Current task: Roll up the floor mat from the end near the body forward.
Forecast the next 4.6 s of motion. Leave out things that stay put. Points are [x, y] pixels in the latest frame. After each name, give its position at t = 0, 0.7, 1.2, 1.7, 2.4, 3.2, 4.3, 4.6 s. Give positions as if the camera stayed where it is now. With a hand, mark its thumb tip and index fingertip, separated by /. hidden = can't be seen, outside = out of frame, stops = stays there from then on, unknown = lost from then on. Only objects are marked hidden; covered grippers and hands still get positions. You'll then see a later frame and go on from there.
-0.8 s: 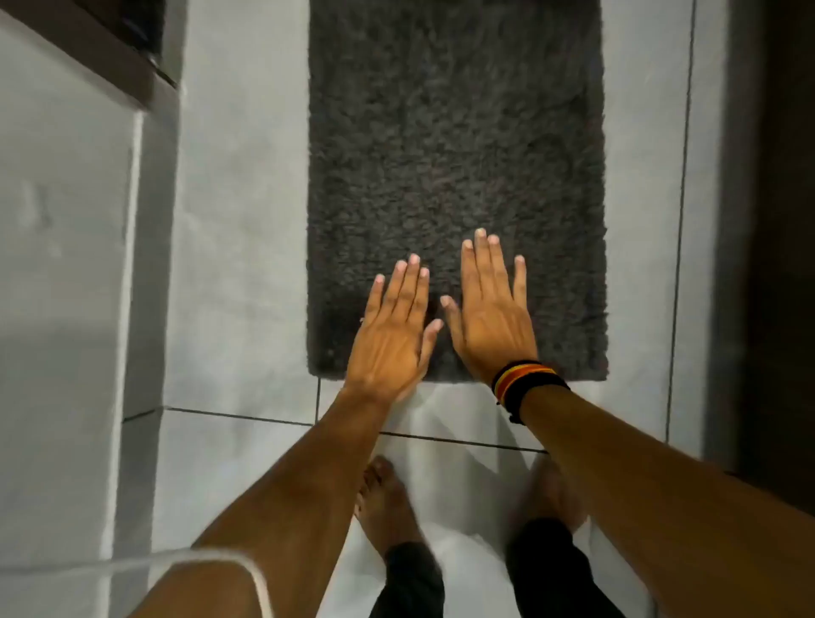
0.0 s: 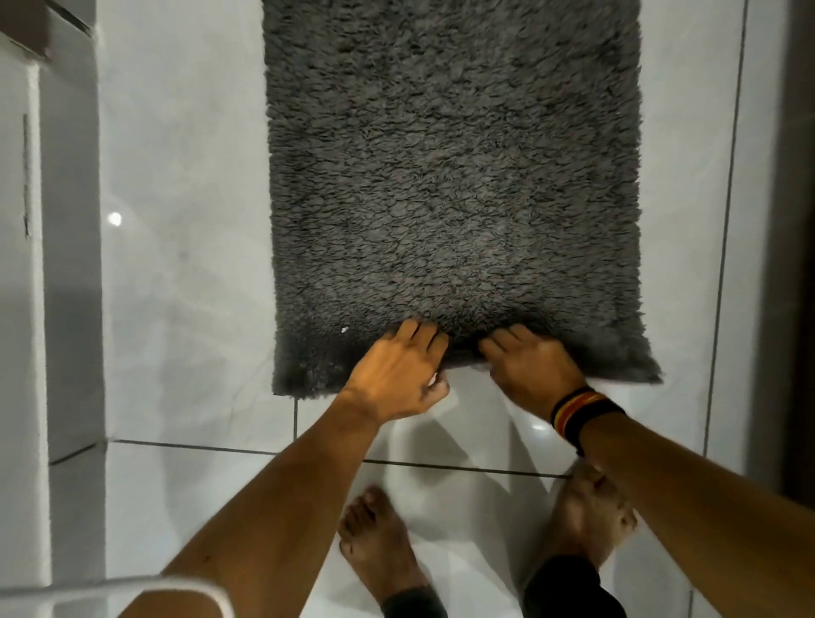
dark grey shaggy floor mat with cream backing: [456, 159] [452, 145] [445, 123] [440, 42] outside outside outside outside
left hand: [443, 374]/[435, 342] [448, 321]/[423, 322] [429, 358]/[417, 302] [398, 249]/[395, 240] [423, 186]/[389, 134] [432, 54]/[413, 2] outside outside
right hand: [502, 364]/[495, 356] [506, 317]/[507, 296] [498, 328]/[487, 302] [479, 292]/[477, 248] [455, 254]/[480, 192] [454, 99]/[485, 29] outside outside

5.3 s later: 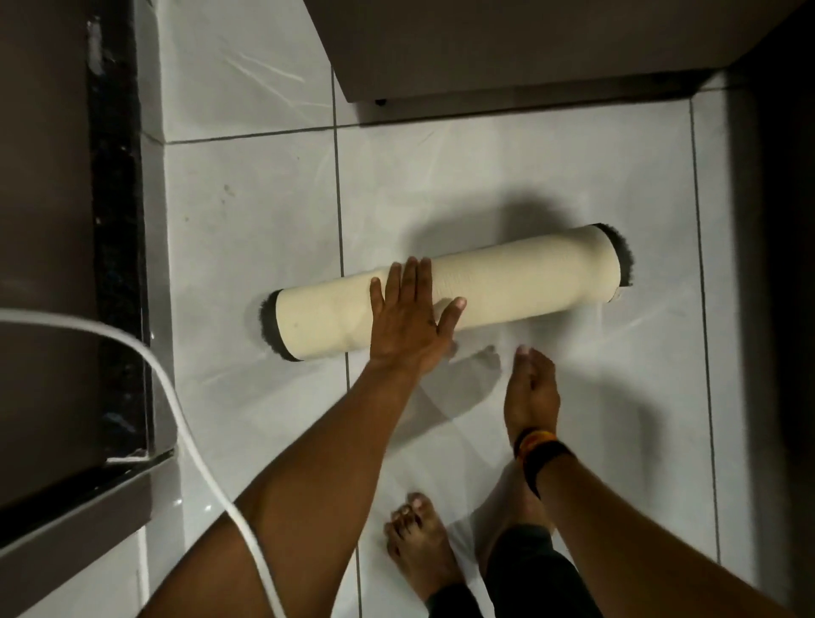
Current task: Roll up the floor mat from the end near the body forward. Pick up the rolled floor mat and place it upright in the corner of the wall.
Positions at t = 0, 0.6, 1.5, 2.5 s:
dark grey shaggy floor mat with cream backing: [448, 292] [451, 260] outside outside
left hand: [456, 299]/[424, 258] [472, 205]/[435, 226] outside outside
right hand: [525, 347]/[528, 349] [588, 262]/[511, 249] unknown

